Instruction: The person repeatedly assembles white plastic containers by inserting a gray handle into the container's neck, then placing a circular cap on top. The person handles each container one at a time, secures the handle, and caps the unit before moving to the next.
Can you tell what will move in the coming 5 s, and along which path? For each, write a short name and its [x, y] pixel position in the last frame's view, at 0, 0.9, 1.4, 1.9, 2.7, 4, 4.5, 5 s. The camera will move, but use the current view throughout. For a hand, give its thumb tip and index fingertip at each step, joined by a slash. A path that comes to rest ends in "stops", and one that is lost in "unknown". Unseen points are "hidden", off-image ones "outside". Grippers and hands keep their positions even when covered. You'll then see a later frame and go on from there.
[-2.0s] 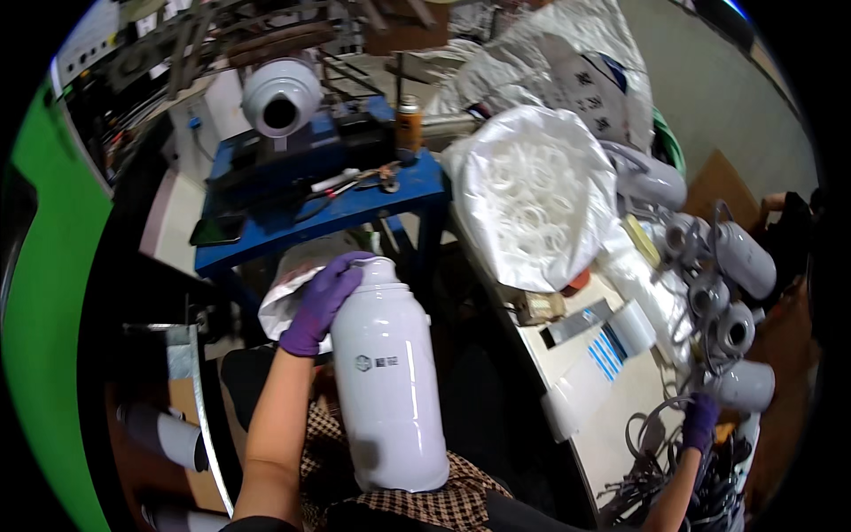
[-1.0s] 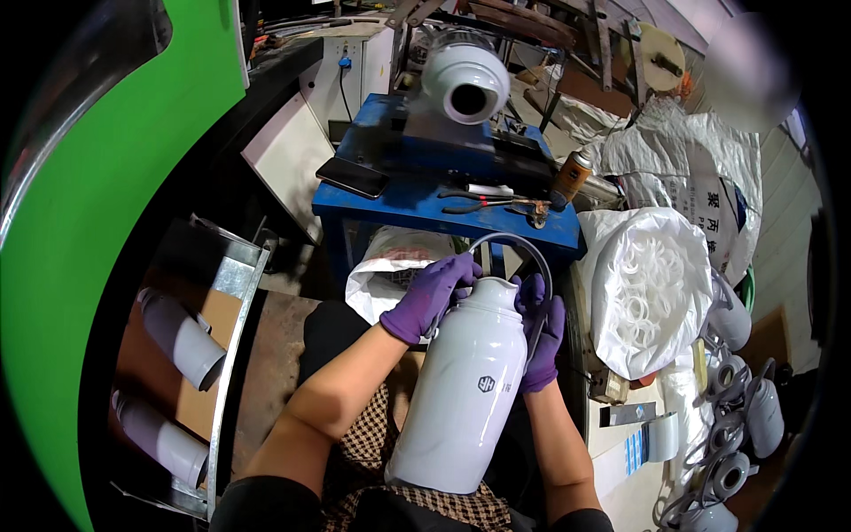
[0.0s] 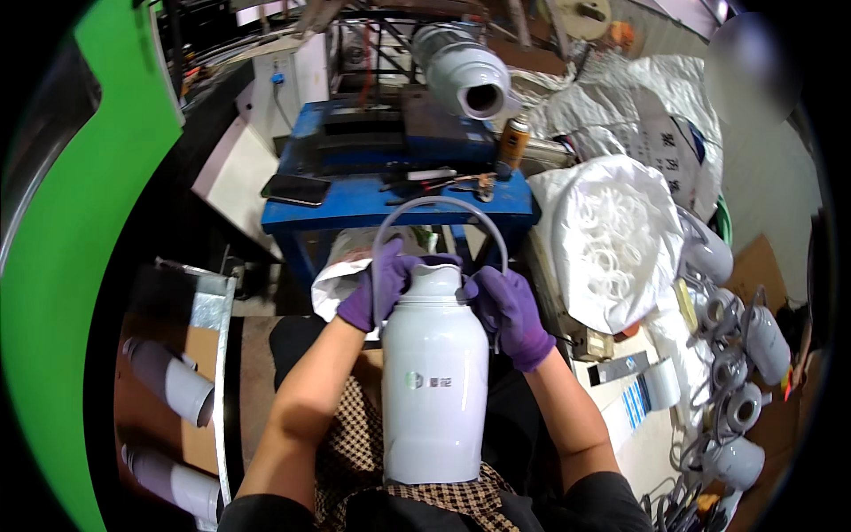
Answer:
white plastic container: [435, 383] [448, 382] [724, 225] hidden hidden [736, 269] stops
white plastic container: [173, 483] [173, 483] [173, 483] [173, 483] [173, 465] [456, 387] [431, 379] [427, 325]
gray curved handle: [440, 199] [465, 202] [726, 387] hidden hidden hidden hidden hidden
left hand: [397, 232]/[450, 264] [413, 253]/[444, 251] [403, 282]/[407, 267] [202, 388]/[208, 380] [180, 498]/[187, 489] [454, 430]/[462, 356] [457, 419]/[464, 372] [458, 371]/[472, 346]
right hand: [486, 269]/[472, 294] [508, 262]/[478, 254] [716, 307]/[709, 290] [637, 309]/[639, 291] [494, 364]/[483, 359] [439, 418]/[480, 384] [446, 428]/[449, 399] [445, 401]/[446, 383]

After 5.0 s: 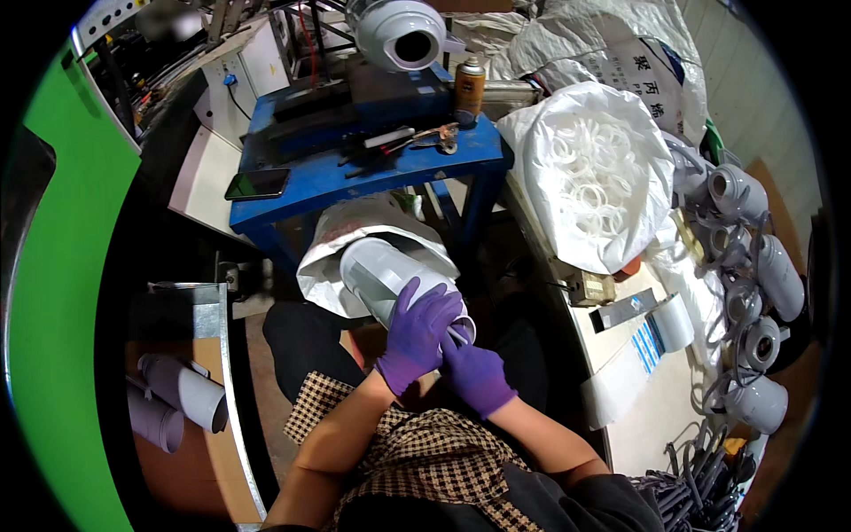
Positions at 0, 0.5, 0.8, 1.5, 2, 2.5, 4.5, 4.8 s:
white plastic container: [403, 293] [400, 262] [405, 275] [412, 313] [375, 301] [463, 299] [595, 332] [399, 291]
translucent white ring: hidden hidden [600, 198] [442, 329] [451, 323] hidden hidden hidden
left hand: [450, 334]/[459, 306] [421, 290]/[394, 253] [431, 305]/[407, 266] [450, 338]/[442, 298] [439, 337]/[448, 306] [449, 368]/[444, 342] [453, 422]/[459, 357] [322, 409]/[303, 353]
right hand: [443, 367]/[441, 348] [543, 263]/[546, 233] [597, 216]/[598, 211] [448, 354]/[437, 334] [438, 348]/[437, 341] [531, 378]/[533, 361] [648, 274]/[646, 277] [465, 141]/[465, 91]

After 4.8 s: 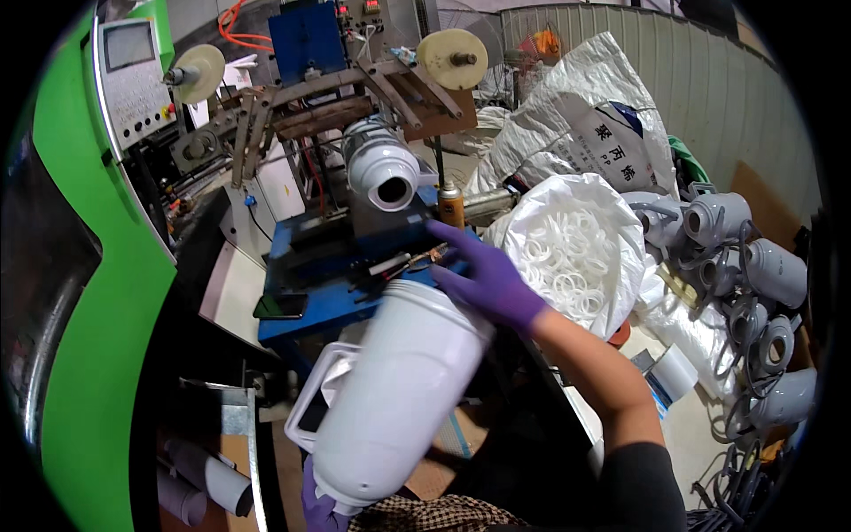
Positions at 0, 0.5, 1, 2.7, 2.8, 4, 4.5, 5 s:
white plastic container: [382, 170] [469, 342] [495, 464] [407, 445] [405, 441] [439, 435] [427, 439] [404, 447]
white plastic container: [396, 392] [290, 297] [380, 164] [346, 193] stops
gray curved handle: hidden hidden hidden hidden hidden [438, 285] [419, 292] [389, 271]
left hand: [337, 485]/[323, 444] [268, 392]/[238, 353] [408, 198]/[417, 182] [364, 345]/[375, 344] [365, 342]/[377, 345] [391, 342]/[413, 335] [401, 346]/[415, 339] [373, 382]/[383, 379]
right hand: [437, 270]/[435, 226] [513, 421]/[537, 406] [506, 495]/[518, 471] [611, 453]/[614, 439] [666, 441]/[668, 441] [489, 329]/[481, 333] [500, 319]/[466, 314] [437, 355]/[421, 334]

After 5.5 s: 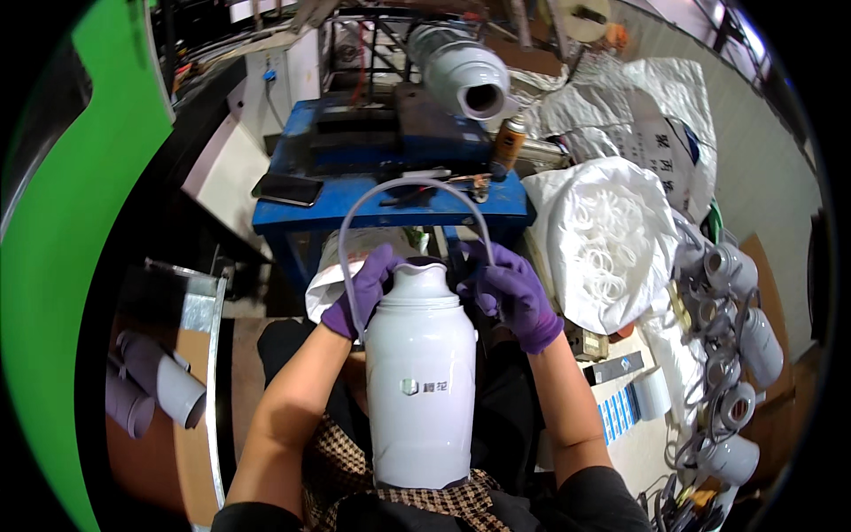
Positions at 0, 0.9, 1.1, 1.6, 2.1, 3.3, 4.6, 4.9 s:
white plastic container: [422, 382] [461, 377] [459, 378] [585, 393] [625, 377] [528, 409] hidden hidden
gray curved handle: [416, 181] [428, 196] [434, 201] [584, 219] [682, 290] [563, 267] hidden hidden
left hand: [384, 243]/[424, 263] [396, 255]/[443, 268] [398, 250]/[440, 263] [416, 282]/[441, 282] [386, 388]/[388, 366] [397, 402]/[401, 380] [213, 381]/[214, 367] [182, 407]/[195, 401]
right hand: [493, 258]/[461, 249] [453, 295]/[448, 286] [494, 254]/[462, 251] [574, 287]/[554, 295] [648, 339]/[629, 314] [547, 361]/[554, 341] [638, 392]/[646, 368] [549, 351]/[541, 332]

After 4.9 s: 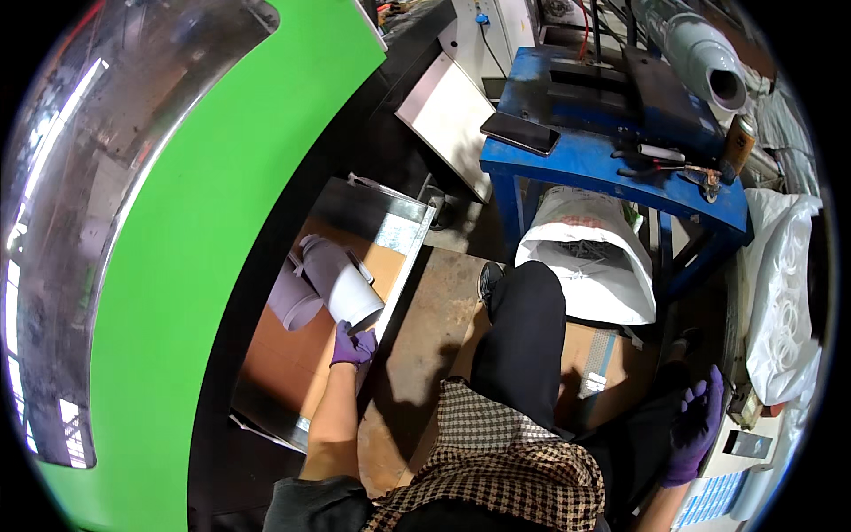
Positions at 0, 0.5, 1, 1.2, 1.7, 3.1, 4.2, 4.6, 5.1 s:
white plastic container: [342, 282] [388, 258] [661, 354] [625, 384] [604, 369] [622, 315] [629, 349] [626, 335] [659, 385]
translucent white ring: hidden hidden hidden hidden hidden [780, 320] [631, 377] [616, 377] hidden
left hand: [342, 319]/[358, 316] [395, 330]/[383, 301] [557, 380]/[555, 304] [592, 419]/[625, 327] [615, 407]/[638, 366] [619, 343]/[625, 298] [624, 384]/[642, 340] [621, 374]/[649, 352] [621, 400]/[646, 376]
right hand: [714, 391]/[714, 367] [691, 383]/[683, 358] [726, 416]/[737, 390] [613, 422]/[671, 364] [599, 420]/[611, 393] [769, 332]/[774, 331] [627, 399]/[630, 376] [612, 383]/[613, 375] [603, 418]/[616, 400]

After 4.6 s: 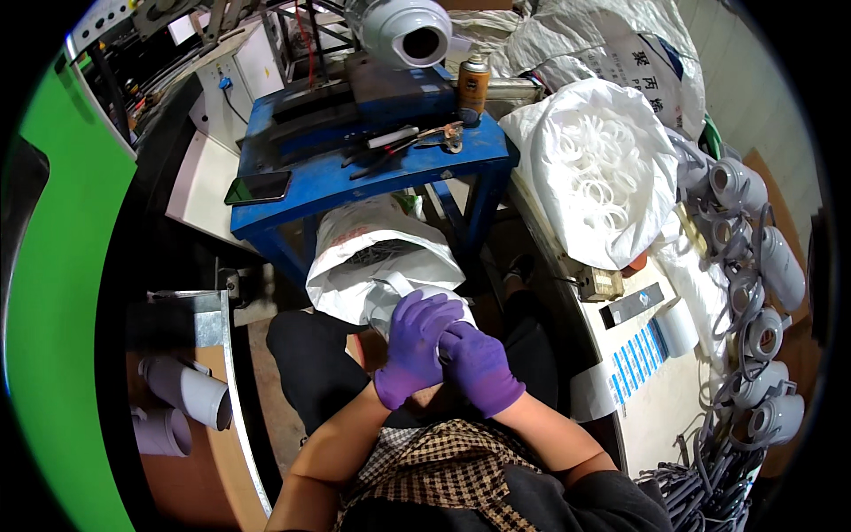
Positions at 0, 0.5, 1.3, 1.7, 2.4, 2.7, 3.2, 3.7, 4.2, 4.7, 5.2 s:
white plastic container: [404, 27] [404, 27] [404, 27] [404, 27] [404, 27] [417, 21] [552, 332] [513, 398] [521, 402] [404, 315] [449, 357]
white plastic container: [415, 313] [428, 330] [514, 314] [527, 320] [434, 276] [315, 264] [359, 89] [354, 35] [329, 44] stops
small blue and white sticker: hidden hidden [608, 380] [630, 278] [539, 213] [297, 176] hidden hidden hidden hidden hidden
left hand: [448, 341]/[458, 310] [467, 359]/[473, 328] [495, 387]/[523, 432] [507, 398]/[528, 423] [414, 396]/[389, 321] [323, 418]/[278, 363] [388, 169]/[395, 96] [459, 101]/[488, 64] [455, 445]/[514, 382] [352, 182]/[380, 187] [415, 254]/[419, 243]
right hand: [445, 353]/[441, 346] [459, 384]/[457, 364] [605, 388]/[614, 383] [637, 286]/[637, 281] [565, 180]/[562, 168] [430, 82]/[441, 59] [578, 375]/[602, 358] [530, 401]/[537, 374] [563, 233]/[575, 215] [696, 334]/[704, 332] [703, 421]/[718, 397]

